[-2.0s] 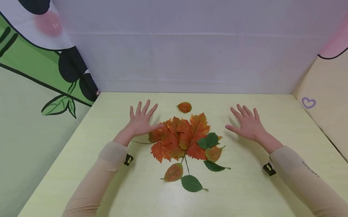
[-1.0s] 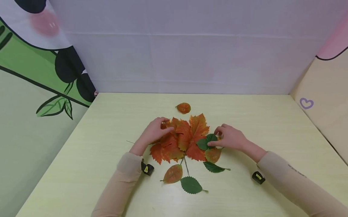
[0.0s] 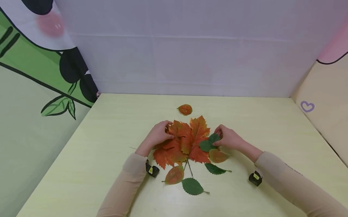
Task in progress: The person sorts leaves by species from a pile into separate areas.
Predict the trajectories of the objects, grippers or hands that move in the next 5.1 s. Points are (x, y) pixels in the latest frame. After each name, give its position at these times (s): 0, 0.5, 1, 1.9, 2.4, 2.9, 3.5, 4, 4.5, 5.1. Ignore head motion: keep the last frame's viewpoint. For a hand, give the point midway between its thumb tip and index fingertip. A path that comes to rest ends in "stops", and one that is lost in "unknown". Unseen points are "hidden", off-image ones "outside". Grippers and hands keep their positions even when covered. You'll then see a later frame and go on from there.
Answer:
small green leaf: (214, 139) (217, 133) (228, 122) (251, 112) (260, 110) (265, 110) stops
right hand: (209, 138) (214, 132) (225, 123) (248, 112) (258, 111) (264, 111) (266, 111) (248, 111) (226, 126) (205, 148)

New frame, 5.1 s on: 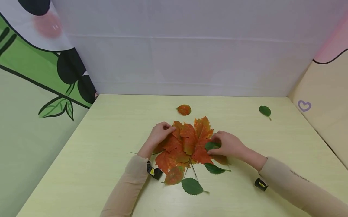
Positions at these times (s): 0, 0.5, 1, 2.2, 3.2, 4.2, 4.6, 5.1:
small green leaf: (212, 146) (211, 147) (210, 139) (236, 119) (251, 112) (257, 111) stops
right hand: (205, 148) (204, 150) (207, 141) (231, 114) (246, 109) (254, 108) (255, 107) (253, 109)

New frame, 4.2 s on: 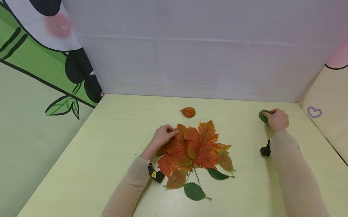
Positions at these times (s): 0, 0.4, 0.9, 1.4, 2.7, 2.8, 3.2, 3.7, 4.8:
narrow curled green leaf: hidden hidden hidden hidden (216, 173) (215, 173) (216, 172) (214, 161) (238, 128)
right hand: (261, 113) (262, 112) (260, 114) (236, 127) (211, 171) (211, 170) (209, 169) (209, 160) (233, 127)

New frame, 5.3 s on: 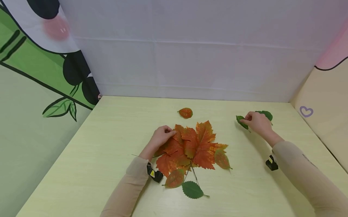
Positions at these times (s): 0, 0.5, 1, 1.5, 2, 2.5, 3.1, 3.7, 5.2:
narrow curled green leaf: (242, 122) (248, 119) stops
broad serrated green leaf: (192, 190) (192, 190) (192, 190) (192, 190) (192, 190) (192, 190) (192, 190) (191, 190) (186, 181)
right hand: (238, 121) (245, 118) (245, 115) (247, 116) (241, 120) (220, 133) (196, 166) (187, 192) (181, 180)

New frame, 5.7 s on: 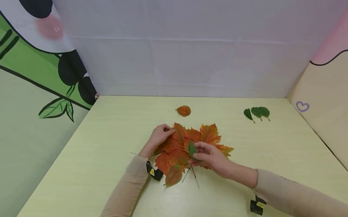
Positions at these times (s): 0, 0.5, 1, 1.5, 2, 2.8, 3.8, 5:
broad serrated green leaf: (192, 149) (215, 122) (231, 116) (240, 112) stops
right hand: (187, 152) (212, 122) (229, 117) (237, 114) (239, 116) (227, 132) (212, 160) (219, 150)

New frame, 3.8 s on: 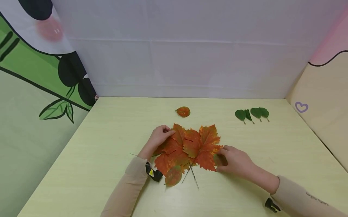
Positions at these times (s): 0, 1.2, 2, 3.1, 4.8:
small orange-green oval leaf: (220, 160) (227, 155) (244, 139) (271, 128) (274, 127)
right hand: (212, 161) (219, 151) (240, 134) (267, 123) (214, 115)

